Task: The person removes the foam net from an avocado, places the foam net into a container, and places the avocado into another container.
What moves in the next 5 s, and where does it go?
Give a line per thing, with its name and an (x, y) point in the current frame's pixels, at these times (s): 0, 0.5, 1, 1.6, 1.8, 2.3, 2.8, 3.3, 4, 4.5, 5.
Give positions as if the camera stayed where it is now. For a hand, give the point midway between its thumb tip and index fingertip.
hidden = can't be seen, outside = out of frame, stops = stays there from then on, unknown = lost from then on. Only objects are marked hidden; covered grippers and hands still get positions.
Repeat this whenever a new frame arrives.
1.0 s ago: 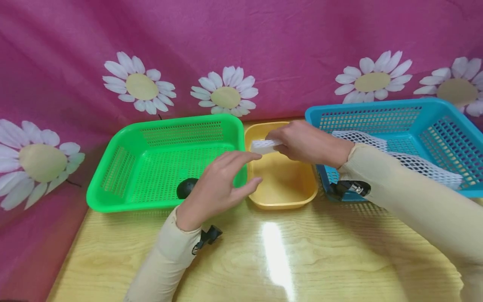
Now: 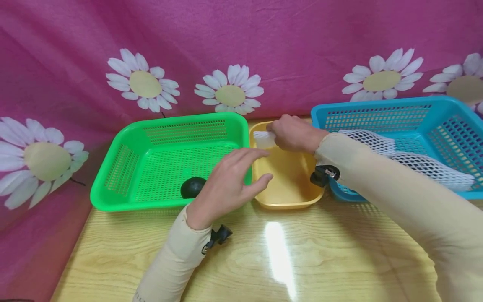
white foam net sleeve: (266, 138) (263, 138) (261, 142) (261, 148) (264, 150) (283, 163) stops
white foam net sleeve: (408, 188) (408, 188) (408, 188) (408, 188) (408, 188) (408, 188) (408, 188) (408, 188) (408, 188) (408, 188) (383, 192)
dark avocado: (392, 184) (392, 184) (392, 184) (392, 184) (392, 184) (392, 184) (392, 184) (392, 184) (392, 184) (392, 184) (380, 181)
left hand: (273, 165) (273, 165) (274, 166) (272, 166) (272, 166) (275, 169) (274, 170) (277, 171) (278, 172) (278, 173) (292, 172)
right hand: (276, 139) (273, 138) (274, 142) (275, 160) (271, 156) (274, 150) (276, 144) (300, 137) (336, 147) (355, 167) (367, 178)

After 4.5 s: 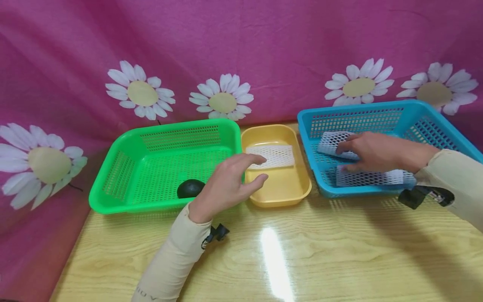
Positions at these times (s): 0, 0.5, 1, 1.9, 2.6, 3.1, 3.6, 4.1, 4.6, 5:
white foam net sleeve: (369, 177) (354, 175) (359, 176) (357, 174) (357, 152) (345, 149) (331, 152) (317, 169) (309, 204) (304, 225)
dark avocado: (368, 177) (359, 174) (361, 174) (356, 174) (354, 152) (343, 148) (334, 148) (321, 160) (310, 193) (305, 217)
left hand: (268, 170) (280, 168) (310, 168) (333, 172) (332, 168) (319, 165) (304, 168) (283, 173) (275, 189) (273, 203)
right hand: (338, 163) (350, 174) (352, 175) (347, 176) (341, 154) (330, 148) (319, 148) (307, 159) (297, 189) (292, 213)

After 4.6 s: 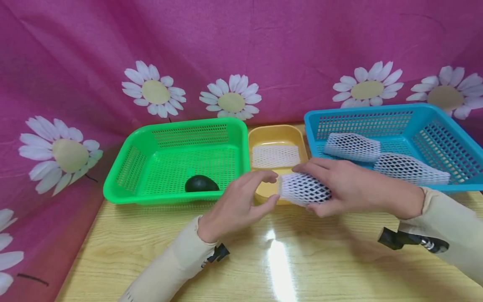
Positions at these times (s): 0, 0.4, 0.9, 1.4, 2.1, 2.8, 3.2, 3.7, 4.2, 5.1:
white foam net sleeve: (306, 189) (301, 213) (292, 236) (285, 248) (283, 246) (286, 245) (289, 241) stops
dark avocado: (313, 190) (307, 213) (298, 237) (289, 248) (287, 246) (289, 245) (292, 241) stops
left hand: (279, 186) (277, 200) (271, 210) (272, 214) (276, 219) (275, 220) (275, 222) (276, 225) (274, 228) (270, 228)
right hand: (301, 187) (296, 210) (288, 233) (280, 245) (279, 244) (289, 243) (295, 239) (298, 240) stops

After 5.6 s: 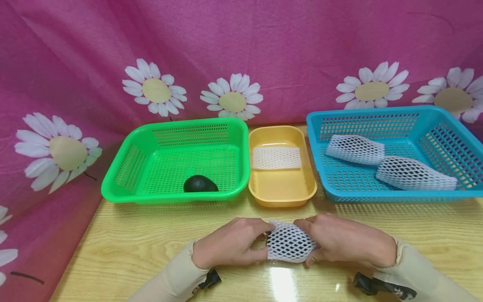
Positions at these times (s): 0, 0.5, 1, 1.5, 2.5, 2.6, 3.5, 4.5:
white foam net sleeve: (291, 242) (287, 243) (286, 244) (285, 241) (287, 237) (288, 237) (299, 227) (294, 221)
dark avocado: (288, 243) (278, 241) (276, 241) (274, 240) stops
right hand: (302, 247) (288, 242) (287, 242) (283, 236) (296, 234) (297, 232) (313, 222) (304, 214)

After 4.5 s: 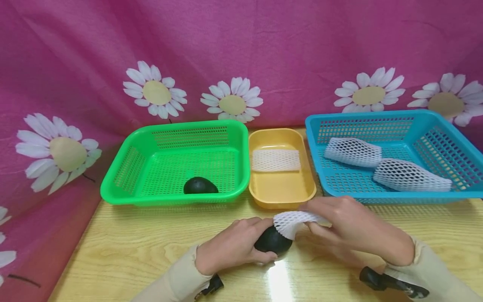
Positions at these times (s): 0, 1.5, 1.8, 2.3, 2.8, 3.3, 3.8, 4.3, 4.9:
white foam net sleeve: (294, 221) (266, 166) (263, 159) (260, 150) (257, 150) (257, 149) (257, 156) (257, 165) (257, 169)
right hand: (304, 215) (285, 167) (283, 160) (280, 152) (272, 151) (274, 150) (276, 158) (276, 173) (276, 175)

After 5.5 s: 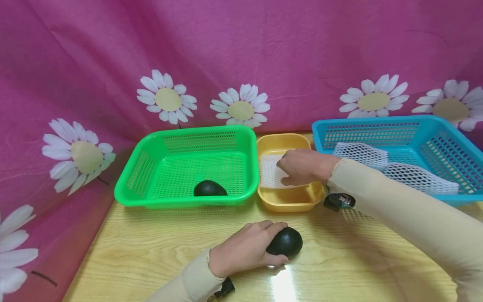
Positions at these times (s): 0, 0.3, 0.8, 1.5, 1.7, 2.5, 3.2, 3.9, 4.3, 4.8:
white foam net sleeve: (274, 174) (287, 169) stops
dark avocado: (284, 242) (284, 242) (283, 242) (284, 244) (284, 244) (284, 245) (286, 243) (268, 228) (249, 214) (222, 203)
left hand: (288, 238) (288, 237) (288, 238) (293, 243) (294, 243) (291, 243) (295, 244) (281, 227) (263, 215) (235, 203)
right hand: (285, 177) (285, 175) (279, 176) (274, 192) (275, 204) (276, 214) (280, 211) (277, 200) (276, 195) (275, 188)

